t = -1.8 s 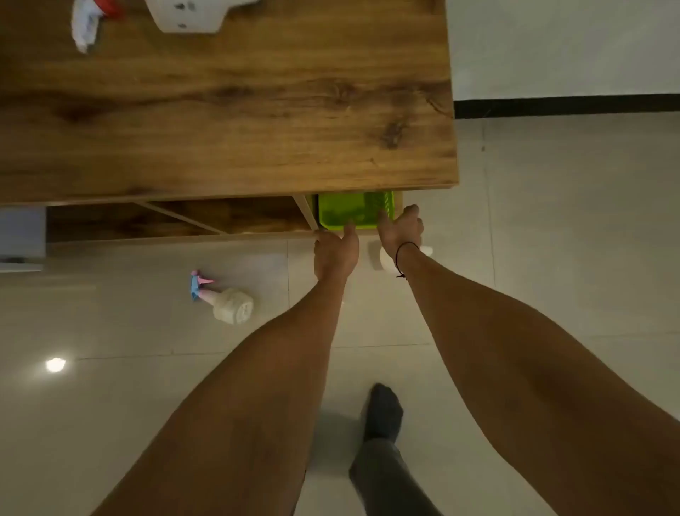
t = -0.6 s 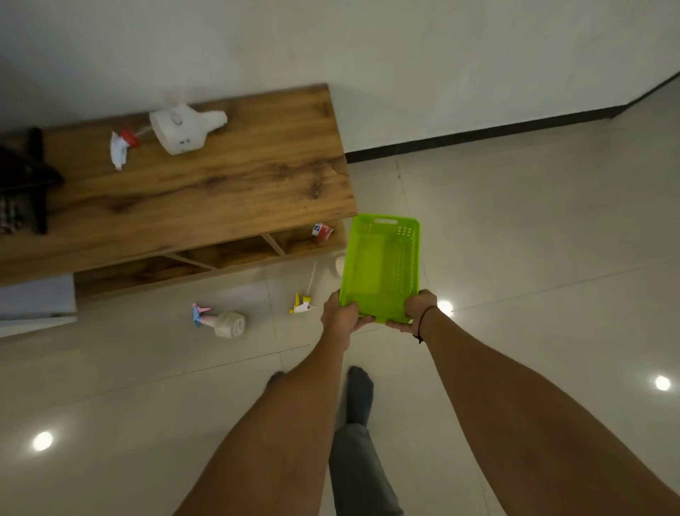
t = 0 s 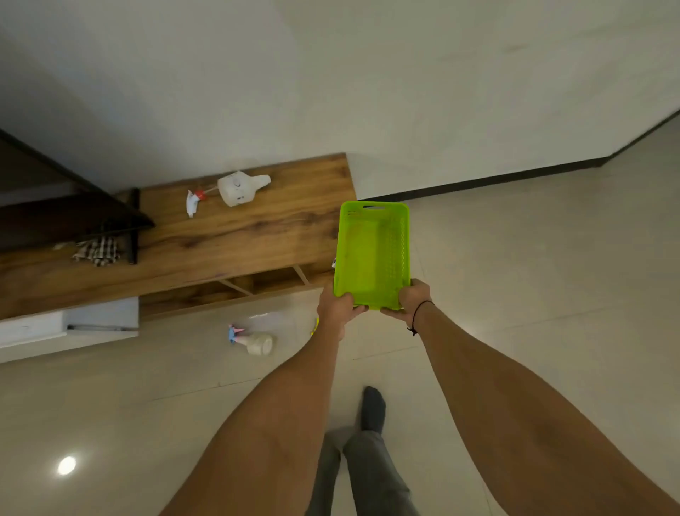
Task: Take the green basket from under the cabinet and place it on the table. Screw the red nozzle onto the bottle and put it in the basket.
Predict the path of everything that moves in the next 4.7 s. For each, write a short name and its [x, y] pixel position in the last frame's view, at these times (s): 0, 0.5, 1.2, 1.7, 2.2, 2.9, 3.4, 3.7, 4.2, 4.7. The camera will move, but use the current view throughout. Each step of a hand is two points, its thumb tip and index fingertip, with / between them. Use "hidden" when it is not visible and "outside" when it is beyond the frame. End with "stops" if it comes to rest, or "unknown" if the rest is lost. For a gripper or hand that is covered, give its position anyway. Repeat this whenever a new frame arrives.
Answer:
green plastic basket: [373, 254] [332, 208] [323, 199] [319, 186] stops
translucent white bottle: [240, 188] [240, 188] [240, 188] [240, 188] [240, 188] [241, 199] [193, 223] [192, 226] [203, 220] [232, 214]
red and white spray nozzle: [193, 201] [193, 201] [193, 201] [193, 201] [193, 201] [193, 201] [193, 201] [193, 201] [198, 155] [213, 100]
left hand: [349, 303]/[346, 282] [318, 255]/[312, 239] [293, 221]/[287, 231] [262, 198]/[252, 202] [250, 199]/[224, 173] [239, 212]/[215, 189] [196, 229]/[166, 217] [196, 229]/[165, 223] [206, 223]/[177, 214] [235, 222]/[209, 202]
right hand: [401, 300]/[395, 286] [358, 253]/[353, 240] [342, 224]/[352, 223] [297, 189]/[303, 191] [267, 176]/[272, 178] [253, 173]/[249, 170] [220, 187]/[209, 178] [208, 198]/[197, 187] [205, 163]/[205, 154] [207, 118]/[216, 109]

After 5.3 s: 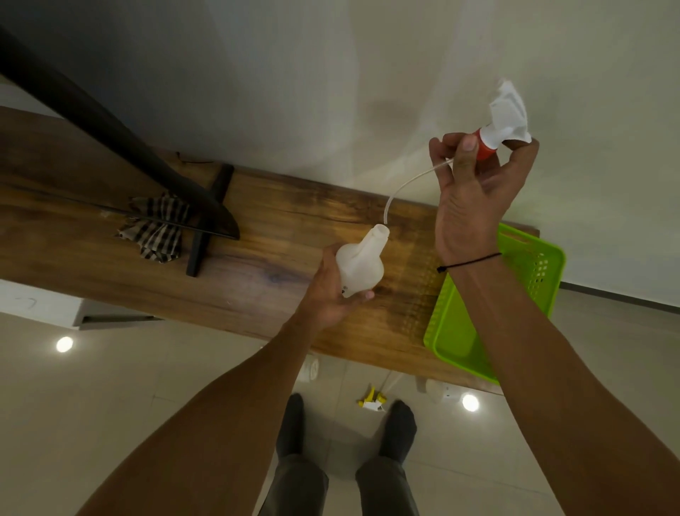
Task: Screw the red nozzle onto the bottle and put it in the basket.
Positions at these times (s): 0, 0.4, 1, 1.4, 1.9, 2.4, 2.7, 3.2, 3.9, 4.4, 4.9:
translucent white bottle: [361, 264] [372, 257] [382, 250] [384, 259] [383, 259] [385, 250] [380, 248] [383, 256] [401, 259] [502, 266] [516, 261]
red and white spray nozzle: [503, 120] [479, 155] [422, 195] [419, 211] [425, 198] [449, 190] [456, 201] [453, 207] [472, 202] [574, 201] [562, 224]
left hand: [373, 293]/[345, 244] [387, 284]/[356, 237] [396, 281]/[368, 232] [394, 293]/[373, 242] [381, 250]/[369, 240] [371, 241]/[379, 244] [370, 246]/[373, 244] [356, 228]/[389, 252] [399, 255]/[399, 251] [506, 297]/[488, 242] [509, 290]/[501, 230]
right hand: [455, 147]/[484, 140] [443, 179]/[464, 172] [406, 216]/[412, 211] [406, 231]/[406, 219] [402, 224]/[413, 216] [426, 210]/[424, 204] [428, 218]/[428, 206] [430, 227]/[431, 219] [449, 231]/[444, 221] [550, 232]/[562, 211] [547, 252]/[554, 237]

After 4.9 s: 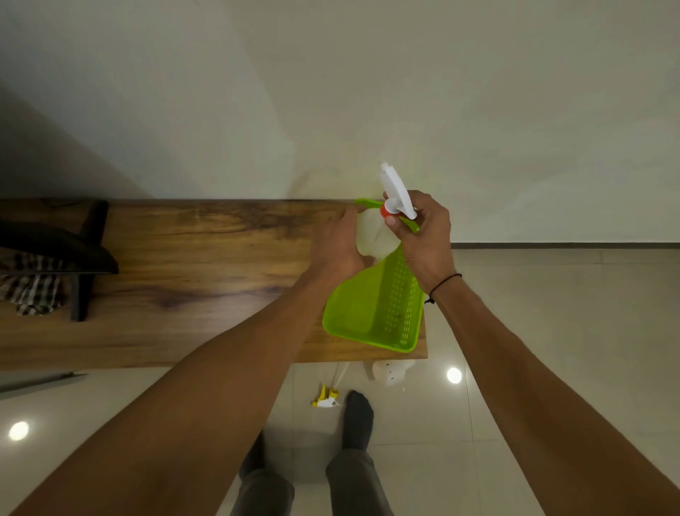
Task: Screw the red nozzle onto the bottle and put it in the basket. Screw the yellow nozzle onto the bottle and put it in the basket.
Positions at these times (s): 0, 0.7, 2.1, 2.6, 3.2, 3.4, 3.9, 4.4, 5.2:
translucent white bottle: [377, 234] [349, 236] stops
red and white spray nozzle: [395, 193] [353, 205] stops
yellow and white spray nozzle: [326, 398] [326, 398] [326, 398] [326, 398] [326, 398] [326, 398] [336, 395] [394, 373] [461, 357]
left hand: [378, 261]/[360, 209] [351, 252]/[335, 225] [322, 375]/[330, 360] [321, 442]/[322, 428] [311, 416]/[311, 403] [316, 411]/[314, 399] [322, 410]/[323, 399] [375, 376]/[376, 365] [390, 389]/[380, 361]
right hand: [389, 220]/[391, 206] [355, 227]/[354, 215] [381, 361]/[379, 343] [363, 421]/[349, 410] [337, 409]/[323, 397] [339, 408]/[319, 390] [357, 417]/[342, 390] [413, 400]/[400, 371] [451, 366]/[462, 358]

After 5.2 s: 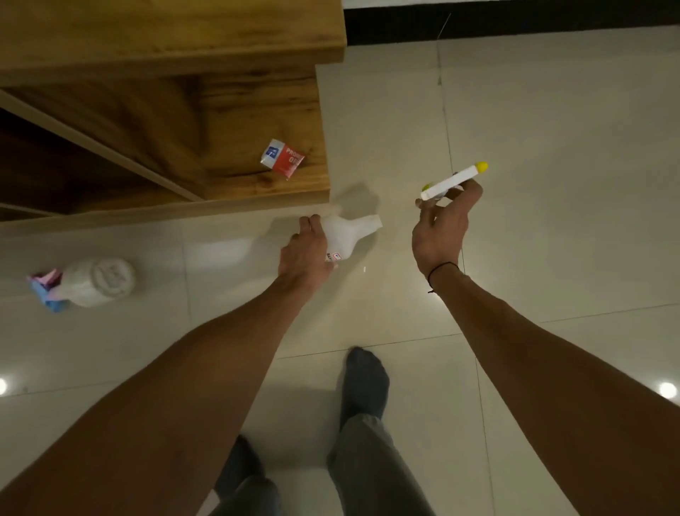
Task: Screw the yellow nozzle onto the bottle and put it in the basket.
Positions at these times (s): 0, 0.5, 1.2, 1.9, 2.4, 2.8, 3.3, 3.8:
translucent white bottle: [343, 236] [297, 259] [163, 308] hidden hidden hidden hidden hidden
yellow and white spray nozzle: [452, 183] [518, 132] hidden hidden hidden hidden hidden hidden
left hand: [335, 265]/[316, 222] [307, 301]/[257, 241] [195, 408]/[78, 261] unknown
right hand: [433, 200]/[453, 182] [475, 143]/[498, 145] unknown

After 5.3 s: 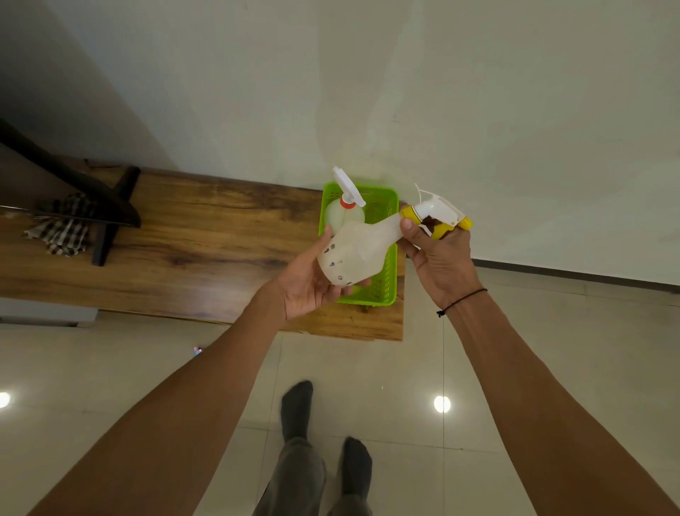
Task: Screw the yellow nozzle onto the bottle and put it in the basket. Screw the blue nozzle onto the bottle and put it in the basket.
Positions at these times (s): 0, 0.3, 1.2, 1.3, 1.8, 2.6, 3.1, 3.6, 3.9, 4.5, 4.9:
translucent white bottle: [357, 252] [357, 251] [375, 245] [374, 248] [370, 251] [366, 252] [363, 252] [369, 251] stops
yellow and white spray nozzle: [435, 214] [436, 215] [451, 211] [449, 210] [403, 219] [389, 228] [386, 235] stops
left hand: [332, 227]/[365, 255] [333, 227]/[363, 245] [374, 269]/[363, 233] [376, 275]/[363, 236] [376, 279]/[354, 235] [374, 267]/[353, 246] [368, 266]/[345, 252] [352, 287]/[340, 274] [322, 307]/[318, 298] [219, 338]/[217, 336] [180, 360]/[179, 358]
right hand: [402, 224]/[411, 207] [403, 227]/[410, 208] [419, 223]/[427, 206] [415, 225]/[425, 209] [381, 238]/[394, 219] [371, 245]/[386, 227] [370, 253]/[391, 224] [384, 276]/[411, 245] [372, 288]/[388, 284] [247, 318]/[250, 317] [200, 343]/[203, 337]

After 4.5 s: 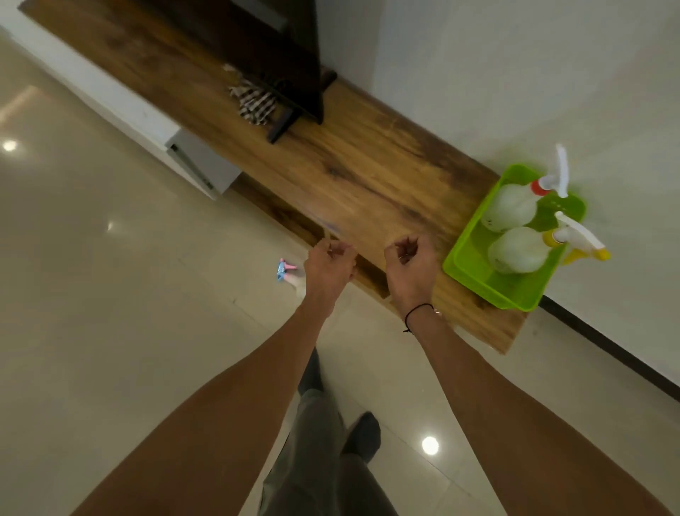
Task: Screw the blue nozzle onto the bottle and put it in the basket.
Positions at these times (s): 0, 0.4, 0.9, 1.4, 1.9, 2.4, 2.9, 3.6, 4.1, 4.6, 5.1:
spray bottle with blue and pink nozzle: [292, 277] [292, 277] [292, 277] [291, 279] [280, 278] [306, 251] [414, 225] [479, 200] [493, 199] [501, 211] [507, 233]
left hand: [351, 250]/[348, 248] [299, 253]/[299, 251] [275, 261]/[274, 262] [268, 275]/[267, 276] [270, 272]/[265, 282] [307, 217]/[303, 220] [415, 191]/[423, 172] [485, 148]/[482, 146] [495, 146]/[491, 147] [513, 157]/[509, 160] [541, 190]/[530, 208]
right hand: [391, 245]/[397, 244] [324, 247]/[330, 244] [289, 271]/[295, 262] [292, 301]/[296, 278] [275, 302]/[291, 275] [298, 286]/[319, 239] [404, 250]/[424, 215] [528, 197]/[480, 206] [541, 195]/[489, 204] [550, 210]/[498, 212] [490, 260]/[520, 243]

